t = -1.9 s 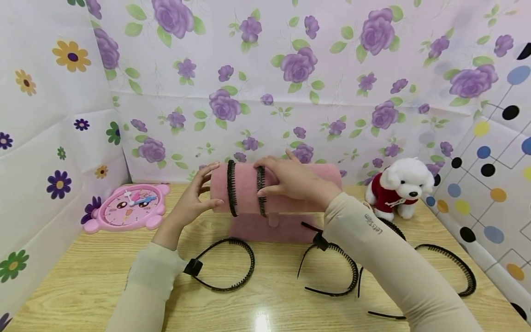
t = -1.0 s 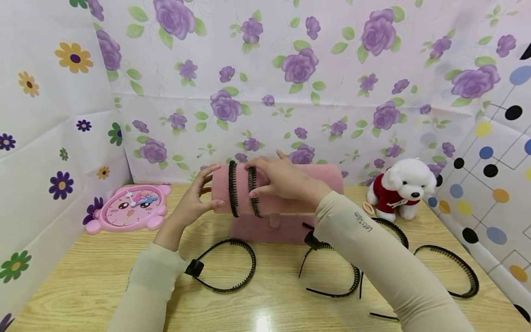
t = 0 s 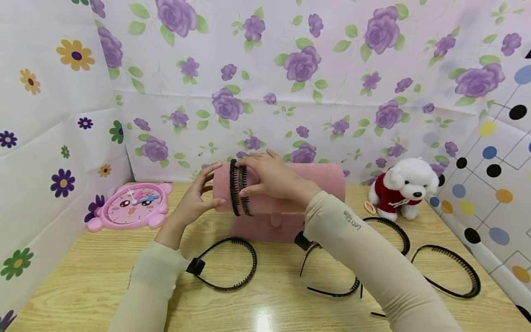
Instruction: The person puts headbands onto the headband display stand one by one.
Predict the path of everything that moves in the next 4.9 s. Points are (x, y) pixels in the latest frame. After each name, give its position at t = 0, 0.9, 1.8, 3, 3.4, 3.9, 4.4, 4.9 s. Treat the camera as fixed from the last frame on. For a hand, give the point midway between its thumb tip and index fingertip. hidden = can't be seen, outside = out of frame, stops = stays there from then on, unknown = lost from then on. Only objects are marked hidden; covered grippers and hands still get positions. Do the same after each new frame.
black toothed headband: (357, 281) (357, 281) (357, 281) (357, 281) (357, 281) (357, 281) (357, 281) (357, 255)
right hand: (235, 178) (245, 176) (285, 211) (320, 237) (330, 239) (336, 241) (338, 249) (340, 250)

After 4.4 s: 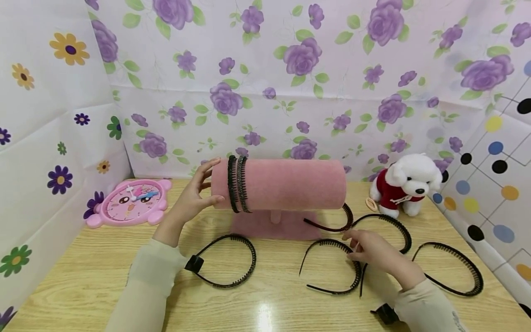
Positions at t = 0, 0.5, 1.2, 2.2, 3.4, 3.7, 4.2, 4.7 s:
black toothed headband: (354, 258) (355, 256) (357, 252) (369, 241) (381, 196) (379, 185) (372, 173) (361, 175)
right hand: (338, 246) (341, 247) (342, 244) (347, 233) (363, 194) (362, 183) (354, 172) (345, 169)

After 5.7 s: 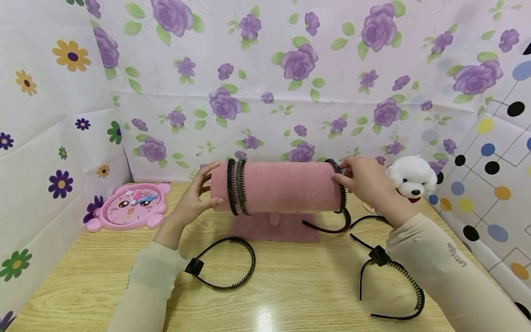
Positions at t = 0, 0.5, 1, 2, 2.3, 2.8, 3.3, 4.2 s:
black toothed headband: (341, 180) (338, 181) (334, 182) (333, 184) (331, 185) (326, 185) (318, 185) (308, 186)
right hand: (331, 173) (328, 172) (326, 170) (321, 185) (320, 185) (316, 185) (309, 184) (298, 184)

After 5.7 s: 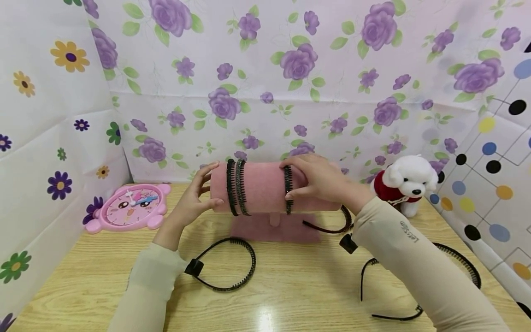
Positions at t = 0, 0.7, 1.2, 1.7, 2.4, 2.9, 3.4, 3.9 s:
black toothed headband: (289, 186) (279, 187) (275, 186) (270, 187) (266, 186) (260, 187) (253, 187) (252, 187)
right hand: (279, 182) (270, 182) (266, 182) (261, 182) (257, 179) (250, 180) (245, 180) (243, 179)

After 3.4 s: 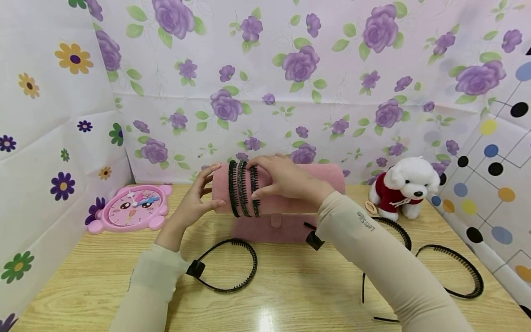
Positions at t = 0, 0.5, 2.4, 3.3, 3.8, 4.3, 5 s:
dark red toothed headband: (311, 227) (311, 227) (311, 227) (311, 227) (311, 227) (311, 227) (351, 218)
right hand: (246, 181) (245, 180) (323, 161) (346, 188) (343, 198) (341, 206) (343, 210)

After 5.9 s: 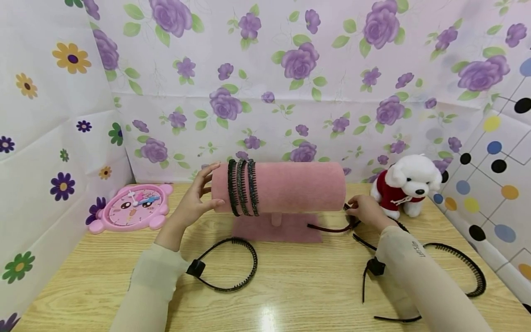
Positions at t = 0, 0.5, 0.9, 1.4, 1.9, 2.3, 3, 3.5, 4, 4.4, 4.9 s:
dark red toothed headband: (353, 216) (356, 213) (359, 214) (360, 215) (364, 211) (368, 204) (372, 194) (366, 183) (352, 181) (342, 183) (336, 183)
right hand: (342, 206) (346, 205) (351, 206) (353, 211) (356, 205) (360, 197) (362, 189) (356, 178) (342, 174) (332, 176) (332, 176)

